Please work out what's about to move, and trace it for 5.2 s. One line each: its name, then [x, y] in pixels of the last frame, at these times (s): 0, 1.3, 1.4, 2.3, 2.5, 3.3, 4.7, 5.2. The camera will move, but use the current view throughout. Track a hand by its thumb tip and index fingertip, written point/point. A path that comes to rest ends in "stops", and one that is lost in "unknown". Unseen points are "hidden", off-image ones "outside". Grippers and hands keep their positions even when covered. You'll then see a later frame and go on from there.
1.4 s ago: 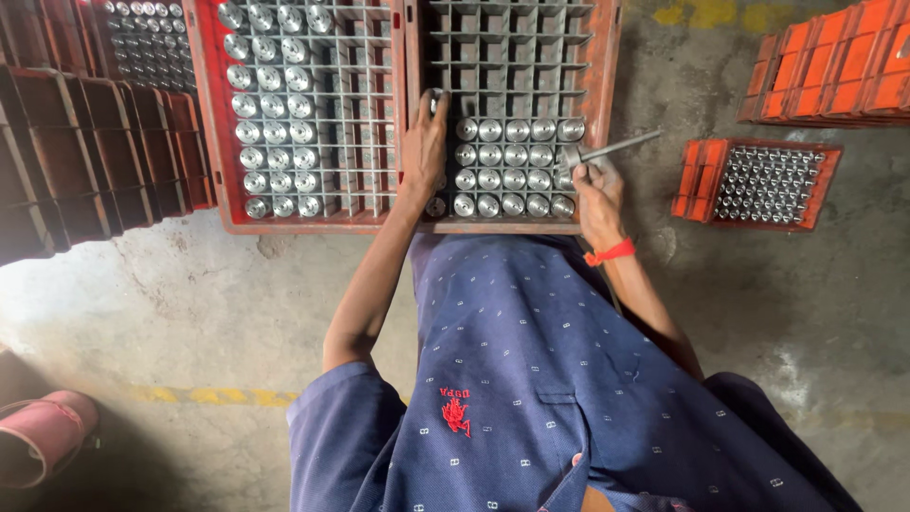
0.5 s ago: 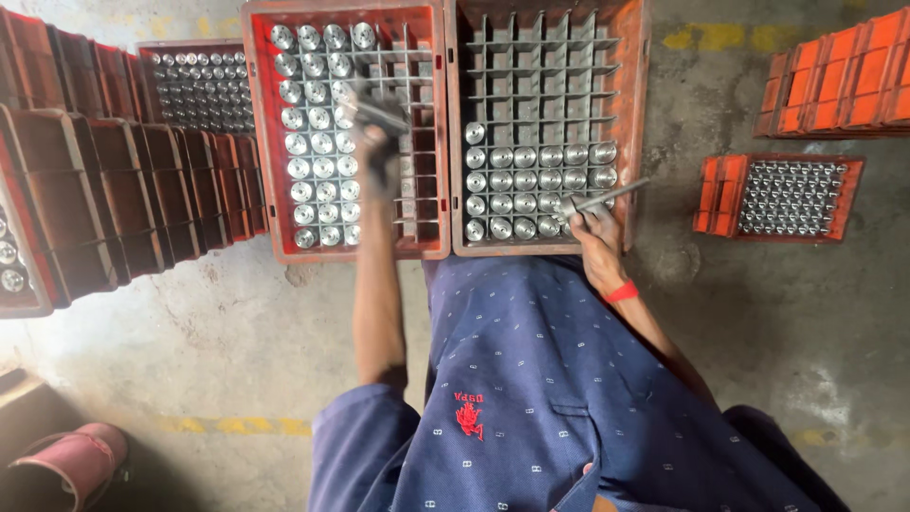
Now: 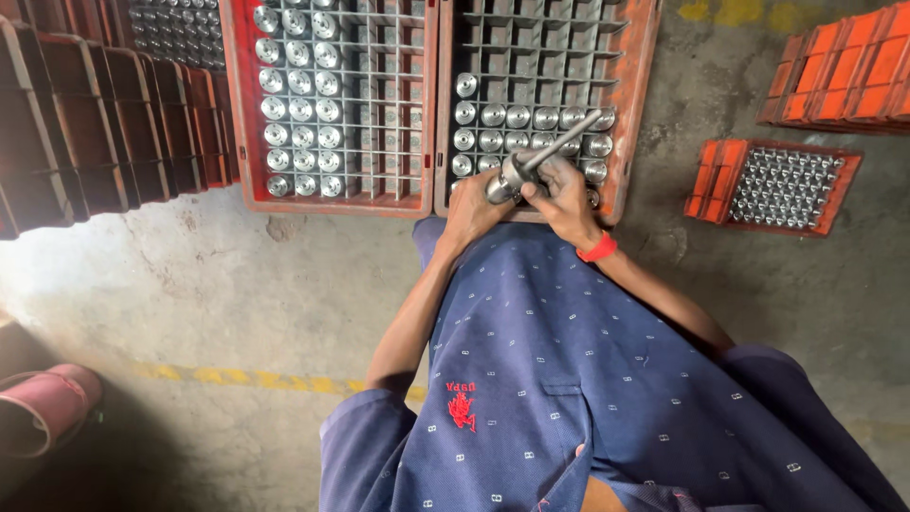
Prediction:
metal pin gauge with long handle: [547, 151] [608, 177] [607, 180] [548, 146] [555, 152] [619, 151] [577, 154] [655, 132]
shiny metal cylinder: [502, 186] [498, 81] stops
shiny metal cylinder: hidden outside outside [500, 182] [512, 184] [528, 82] stops
shiny metal cylinder: [330, 137] [330, 137] [330, 137] [330, 137] [330, 137] [330, 137] [536, 186] [549, 88]
left hand: [513, 202]/[508, 179] outside outside [507, 191]/[497, 171] [522, 201]/[513, 175] [445, 116]/[445, 103] [550, 205]/[545, 181] [519, 105]/[564, 61]
right hand: [520, 186]/[520, 157] [578, 182]/[585, 162] [576, 190]/[588, 167] [521, 181]/[521, 153] [528, 191]/[526, 161] [585, 166]/[591, 150] [554, 191]/[551, 162] [621, 155]/[628, 132]

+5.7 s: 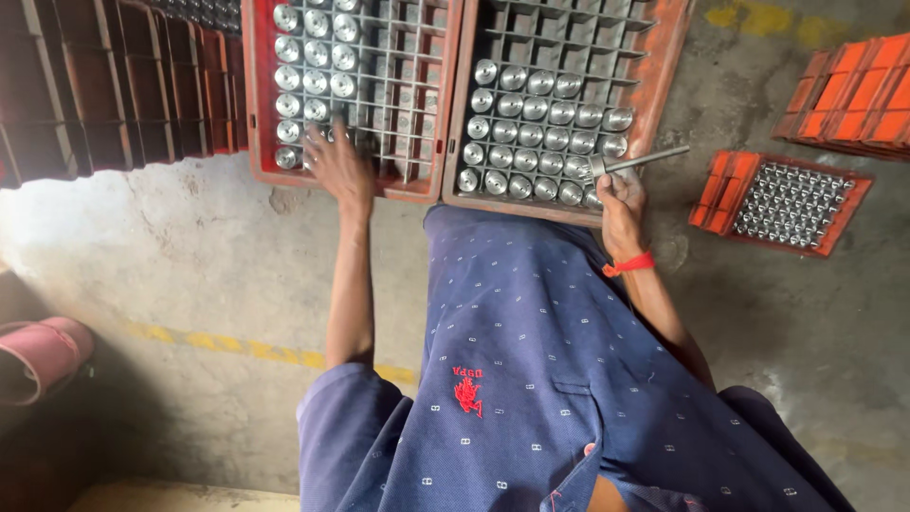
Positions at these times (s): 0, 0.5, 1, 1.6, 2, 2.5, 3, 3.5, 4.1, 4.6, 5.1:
metal pin gauge with long handle: [628, 162] [599, 165] [589, 160] [710, 142] [671, 161] [618, 159] [571, 156] [603, 155] [652, 159] [714, 153] [648, 154]
shiny metal cylinder: [325, 140] [306, 139] [532, 188] [579, 125] [607, 83] stops
shiny metal cylinder: [338, 165] [338, 165] [338, 165] [338, 165] [338, 165] [341, 161] [335, 147] [533, 175] [599, 184] [633, 99] [637, 83]
left hand: [361, 139]/[334, 105] [333, 144]/[311, 122] [542, 208]/[538, 187] [582, 145]/[572, 106] [539, 134]/[557, 104] [347, 153]/[327, 140] [350, 132]/[341, 114] [533, 187]/[526, 165] [604, 208]/[591, 181] [589, 129]/[619, 99] [335, 116]/[304, 91]
right hand: [598, 179]/[604, 157] [566, 187]/[570, 165] [557, 188]/[562, 159] [667, 161]/[679, 140] [636, 177]/[643, 163] [586, 181]/[591, 162] [543, 182]/[546, 160] [569, 178]/[574, 150] [618, 191]/[619, 165] [669, 165]/[687, 149] [612, 169]/[623, 166]

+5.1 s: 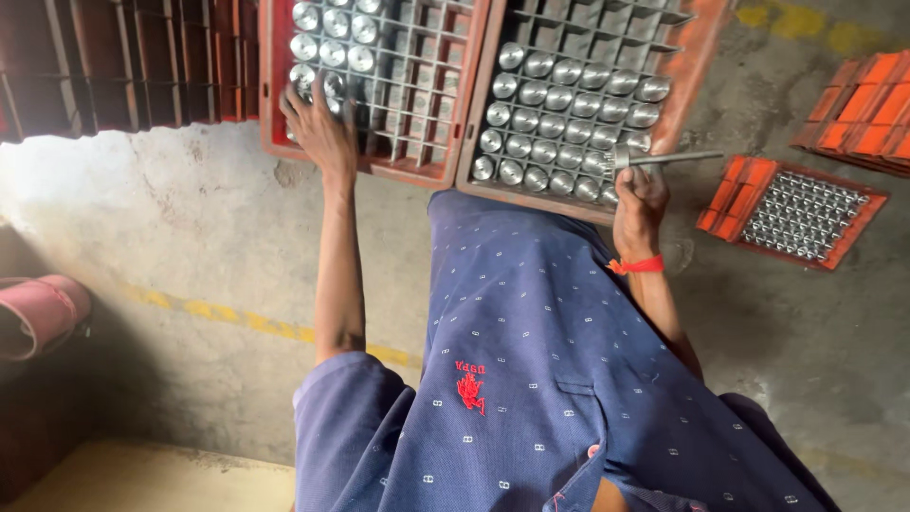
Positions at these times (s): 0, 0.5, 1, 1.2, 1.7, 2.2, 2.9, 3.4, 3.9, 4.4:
metal pin gauge with long handle: [658, 159] [613, 155] [596, 133] [600, 156] [703, 141] [664, 162] [631, 154] [606, 124] [639, 138] [668, 150]
shiny metal cylinder: [333, 84] [307, 94] [522, 161] [545, 176] [547, 49] [524, 21] stops
shiny metal cylinder: [329, 138] [329, 138] [329, 138] [329, 138] [329, 138] [329, 138] [293, 137] [520, 161] [564, 172] [556, 28]
left hand: [348, 97]/[319, 71] [326, 92]/[289, 80] [525, 170]/[514, 154] [552, 193]/[549, 160] [527, 70]/[531, 19] [485, 79]/[488, 58] [309, 139]/[280, 129] [532, 174]/[530, 156] [575, 197]/[563, 182] [525, 49]/[552, 8]
right hand: [621, 172]/[633, 170] [575, 175]/[582, 152] [557, 163]/[562, 138] [565, 184]/[573, 153] [661, 155]/[668, 137] [630, 175]/[639, 158] [593, 175]/[599, 153] [568, 159]/[573, 130] [605, 165]/[608, 139] [630, 162]/[645, 142]

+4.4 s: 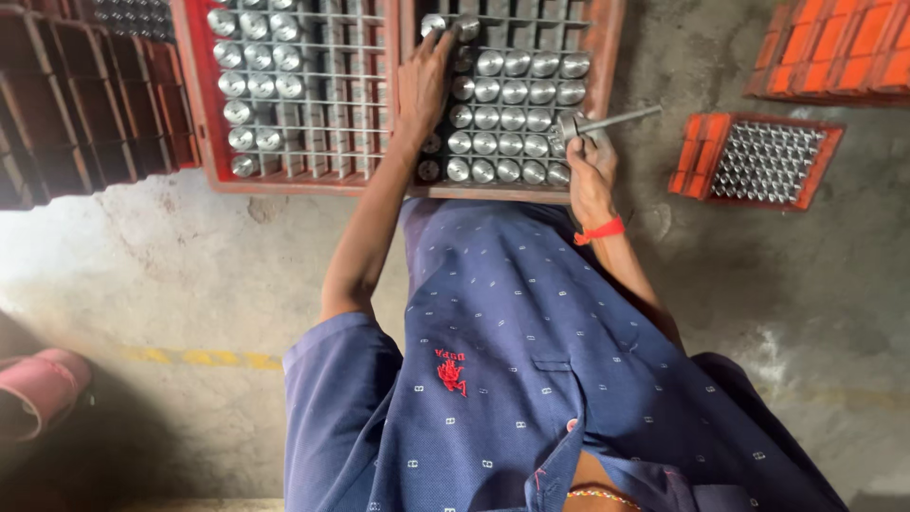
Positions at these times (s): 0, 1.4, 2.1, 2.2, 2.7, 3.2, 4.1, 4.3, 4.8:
metal pin gauge with long handle: [600, 124] [535, 125] [613, 110] [603, 117] [587, 121] [550, 129] [610, 101] [636, 101] [607, 130]
shiny metal cylinder: [240, 138] [484, 161] [485, 33] [493, 25] stops
shiny metal cylinder: [269, 139] [269, 139] [269, 139] [269, 139] [266, 133] [260, 139] [502, 117] [519, 33] [523, 20]
left hand: [443, 52]/[458, 8] [497, 177]/[489, 155] [454, 54]/outside [460, 56]/outside [282, 129]/[239, 115] [299, 125]/[279, 121] [531, 126]/[502, 92] [522, 39]/outside [321, 129]/[294, 88]
right hand: [567, 142]/[578, 120] [504, 158]/[509, 127] [585, 123]/[588, 107] [570, 130]/[577, 113] [560, 144]/[563, 126] [523, 160]/[523, 138] [582, 117]/[586, 100] [599, 115]/[601, 102] [576, 146]/[580, 127]

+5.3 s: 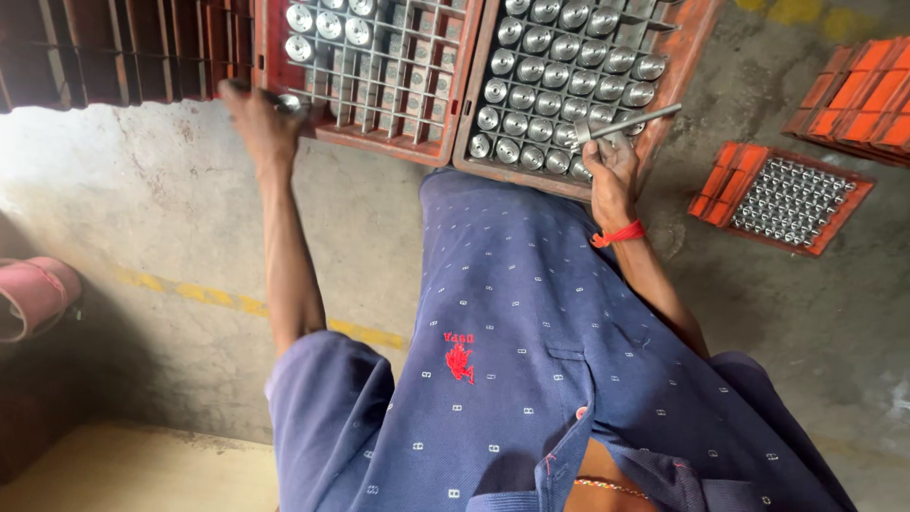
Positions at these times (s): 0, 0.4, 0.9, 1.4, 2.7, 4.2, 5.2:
metal pin gauge with long handle: [619, 125] [592, 119] [606, 143] [717, 139] [590, 127] [668, 150] [576, 127]
shiny metal cylinder: [290, 104] [378, 81] [551, 165] [613, 45] hidden hidden hidden
shiny metal cylinder: [299, 48] [299, 48] [299, 48] [299, 48] [415, 78] [601, 58] hidden
shiny metal cylinder: [358, 31] [358, 31] [358, 31] [358, 31] [358, 31] [358, 31] [375, 54]
left hand: [317, 102]/[286, 103] [407, 70]/[401, 80] [556, 186]/[558, 163] [597, 62]/[643, 13] [452, 80]/[442, 86] [592, 92]/[628, 49] [419, 63]/[408, 71]
right hand: [583, 147]/[592, 128] [553, 145]/[560, 132] [573, 174]/[576, 141] [678, 143]/[691, 129] [557, 153]/[561, 135] [635, 153]/[643, 144] [540, 148]/[546, 132]

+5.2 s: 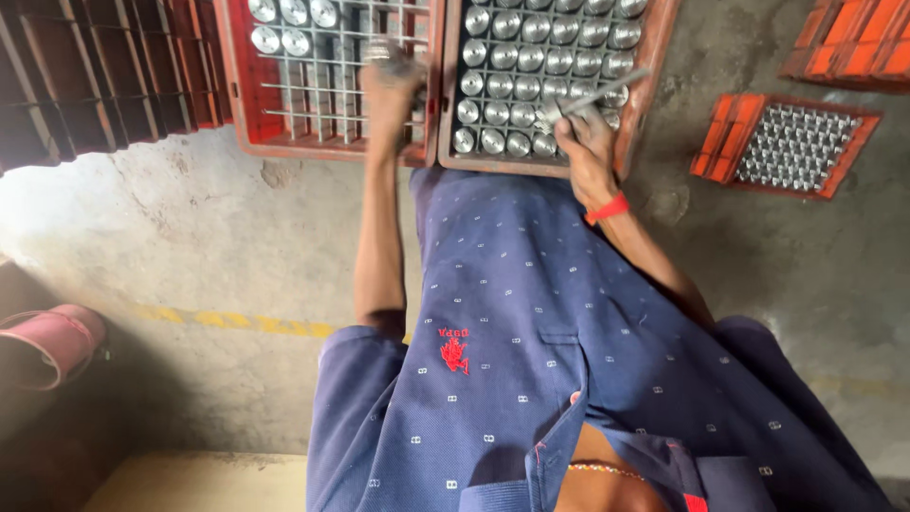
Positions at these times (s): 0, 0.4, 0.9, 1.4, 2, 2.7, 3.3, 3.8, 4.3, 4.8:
metal pin gauge with long handle: [589, 98] [587, 96] [668, 77] [633, 107] [611, 113] [571, 111] [648, 87] [629, 100] [596, 106] [567, 82]
shiny metal cylinder: [387, 57] [528, 128] [503, 33] hidden hidden hidden hidden hidden hidden hidden
shiny metal cylinder: [296, 43] [296, 43] [296, 43] [296, 43] [292, 51] [521, 141] hidden hidden hidden hidden
shiny metal cylinder: [266, 40] [266, 40] [266, 40] [266, 40] [266, 40] [266, 40] [266, 40] [266, 35] [249, 49] [505, 123]
left hand: [429, 58]/[419, 68] [541, 145]/[528, 120] [520, 42]/[494, 2] [446, 28]/outside [316, 54]/[278, 36] [534, 161]/[530, 135] unknown
right hand: [556, 124]/[559, 107] [553, 127]/[560, 95] [631, 91]/[634, 78] [597, 122]/[604, 104] [575, 134]/[582, 119] [542, 150]/[543, 116] [614, 95]/[619, 79] [596, 115]/[603, 99] [562, 130]/[566, 110] [535, 116]/[540, 85]

